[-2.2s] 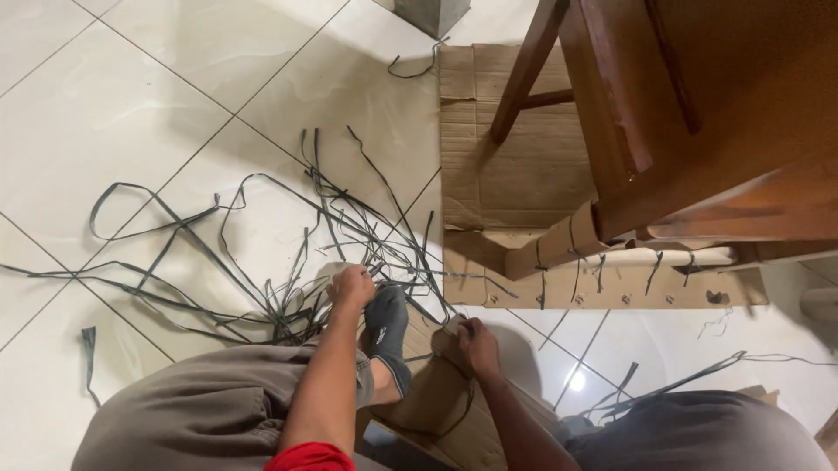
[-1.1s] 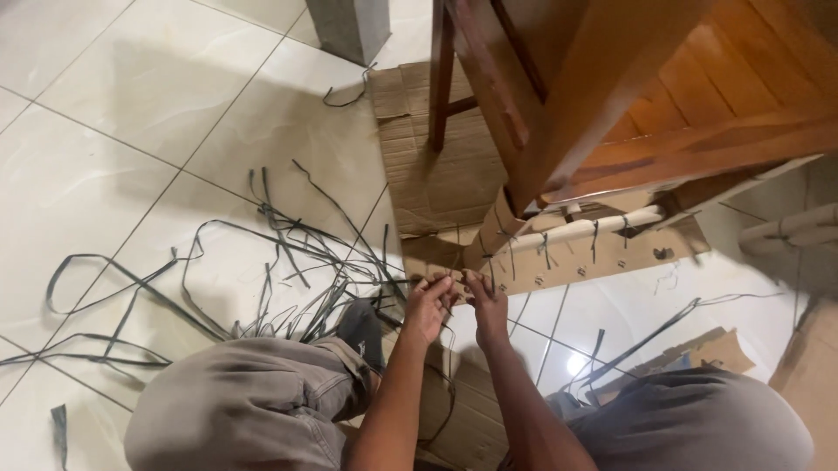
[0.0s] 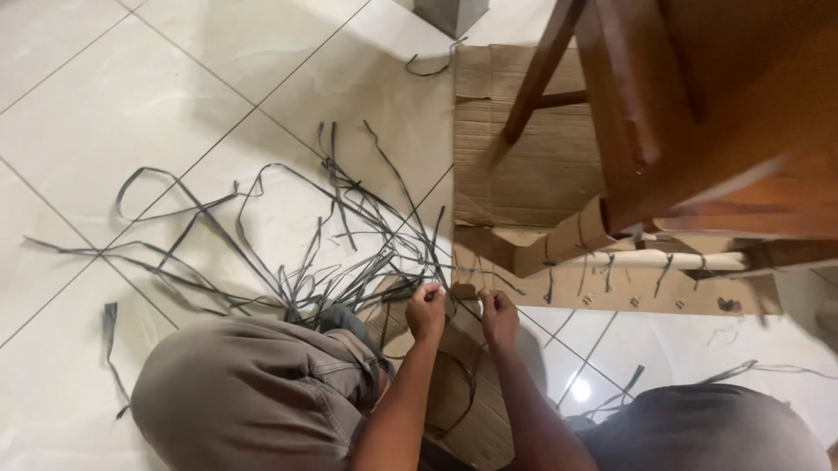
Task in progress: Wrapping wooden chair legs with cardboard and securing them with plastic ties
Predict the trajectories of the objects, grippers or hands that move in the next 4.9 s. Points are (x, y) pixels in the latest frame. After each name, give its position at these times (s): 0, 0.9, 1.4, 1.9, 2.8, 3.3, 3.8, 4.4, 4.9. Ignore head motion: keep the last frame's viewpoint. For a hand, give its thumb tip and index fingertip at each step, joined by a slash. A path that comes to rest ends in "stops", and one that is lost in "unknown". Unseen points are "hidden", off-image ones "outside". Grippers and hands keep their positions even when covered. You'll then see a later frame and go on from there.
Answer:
black plastic tie: hidden hidden (299, 285) (295, 242) (488, 271) (510, 289) (534, 295) (560, 293) (554, 282)
left hand: (440, 291)/(441, 286) (339, 260)/(325, 257) (303, 295)/(297, 302) (301, 249)/(314, 249) (492, 277)/(492, 269) (504, 269)/(497, 269) (539, 300)/(537, 297) (535, 264)/(531, 263) (545, 230)/(539, 234)
right hand: (482, 289)/(480, 299) (444, 327)/(446, 327) (435, 326)/(438, 326) (434, 326)/(437, 325) (502, 286)/(492, 282) (522, 307)/(516, 312) (548, 315)/(546, 308) (568, 326)/(561, 329) (588, 284)/(586, 284)

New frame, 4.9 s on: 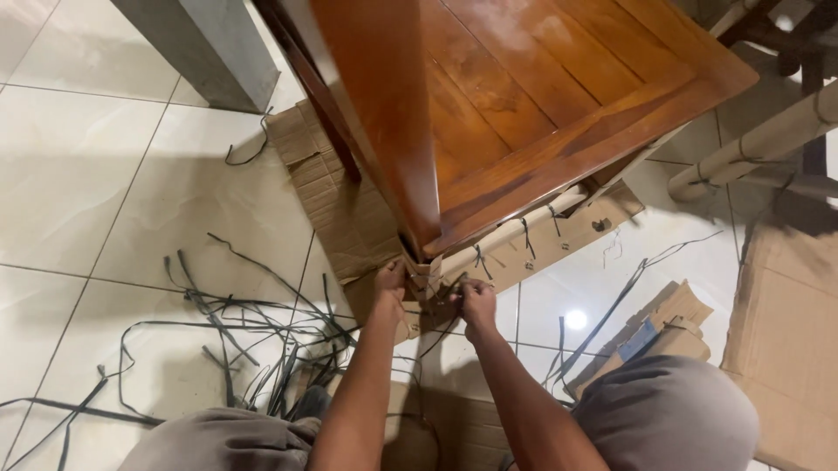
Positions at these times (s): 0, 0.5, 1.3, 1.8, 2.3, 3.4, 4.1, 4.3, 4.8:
black plastic tie: (439, 296) (429, 307) (427, 313) (425, 315) (418, 334) (403, 333) (407, 332) (408, 334) (402, 328)
left hand: (407, 254)/(408, 257) (407, 292)/(402, 289) (412, 297)/(412, 301) (400, 306)/(395, 307) (417, 328)/(416, 324) (409, 340)/(410, 334) (411, 339)/(414, 338) (410, 342)/(412, 341) (405, 328)/(404, 331)
right hand: (463, 285)/(464, 284) (453, 286)/(449, 285) (444, 291)/(453, 292) (454, 310)/(451, 312) (425, 339)/(424, 341) (402, 336)/(409, 333) stops

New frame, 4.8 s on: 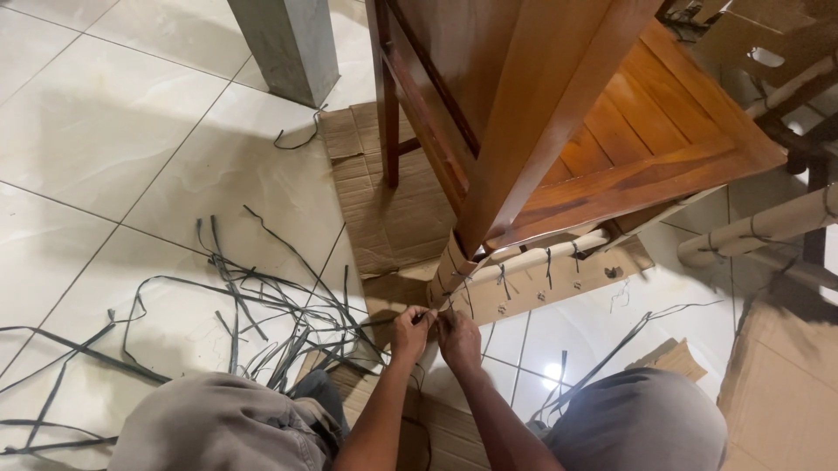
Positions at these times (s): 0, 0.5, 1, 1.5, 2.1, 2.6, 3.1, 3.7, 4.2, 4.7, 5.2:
left hand: (435, 313)/(432, 316) (427, 308)/(437, 313) (428, 311)/(439, 310) (431, 323)/(430, 321) (409, 303)/(408, 305) (415, 322)/(425, 323) (423, 323)/(426, 321) (419, 306)/(423, 304) (437, 315)/(433, 315) (436, 322)/(437, 318) (427, 330)/(433, 320)
right hand: (437, 321)/(441, 320) (437, 321)/(442, 325) (440, 318)/(441, 321) (438, 324)/(438, 323) (452, 319)/(457, 322) (445, 336)/(441, 328) (439, 337)/(437, 330) (451, 311)/(448, 317) (448, 320)/(450, 325) (443, 317)/(445, 323) (439, 308)/(441, 312)

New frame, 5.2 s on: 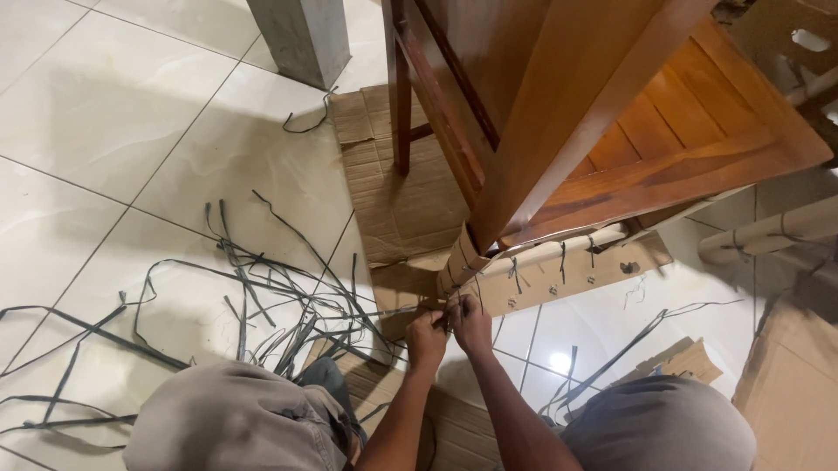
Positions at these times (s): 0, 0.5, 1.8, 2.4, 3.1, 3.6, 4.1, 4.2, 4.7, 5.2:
left hand: (439, 324)/(446, 314) (437, 311)/(439, 309) (440, 304)/(444, 303) (439, 298)/(443, 305) (440, 304)/(441, 301) (444, 304)/(442, 303) (440, 301)/(441, 301) (437, 300)/(438, 299) (434, 294)/(431, 292) (451, 302)/(450, 307)
right hand: (452, 303)/(454, 307) (447, 311)/(447, 302) (445, 304)/(455, 305) (446, 304)/(449, 309) (444, 305)/(446, 302) (446, 305)/(448, 306) (447, 304)/(455, 317) (452, 304)/(456, 318) (450, 314)/(452, 318) (448, 319)/(449, 324)

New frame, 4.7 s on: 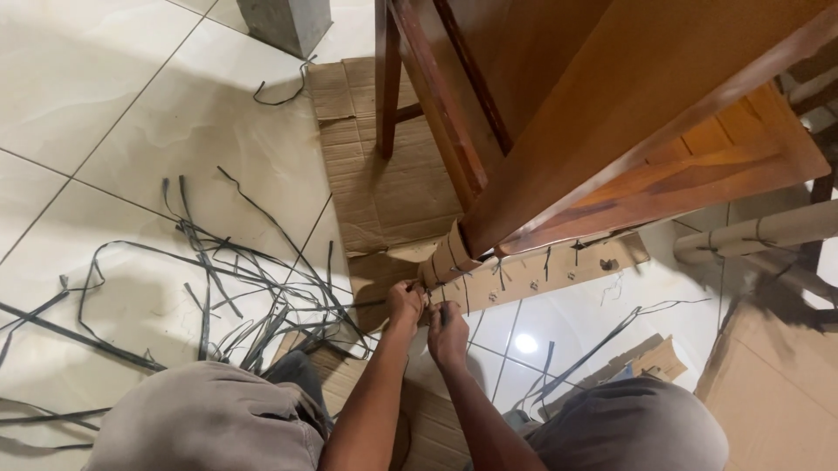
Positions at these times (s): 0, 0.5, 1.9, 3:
black plastic tie: (427, 296) (432, 300) (446, 288) (446, 288)
left hand: (417, 285)/(413, 282) (435, 294)/(433, 298) (414, 238)/(415, 239) (477, 29)/(463, 21)
right hand: (434, 309)/(436, 313) (432, 314)/(433, 318) (500, 284)/(491, 296) (622, 204)/(692, 201)

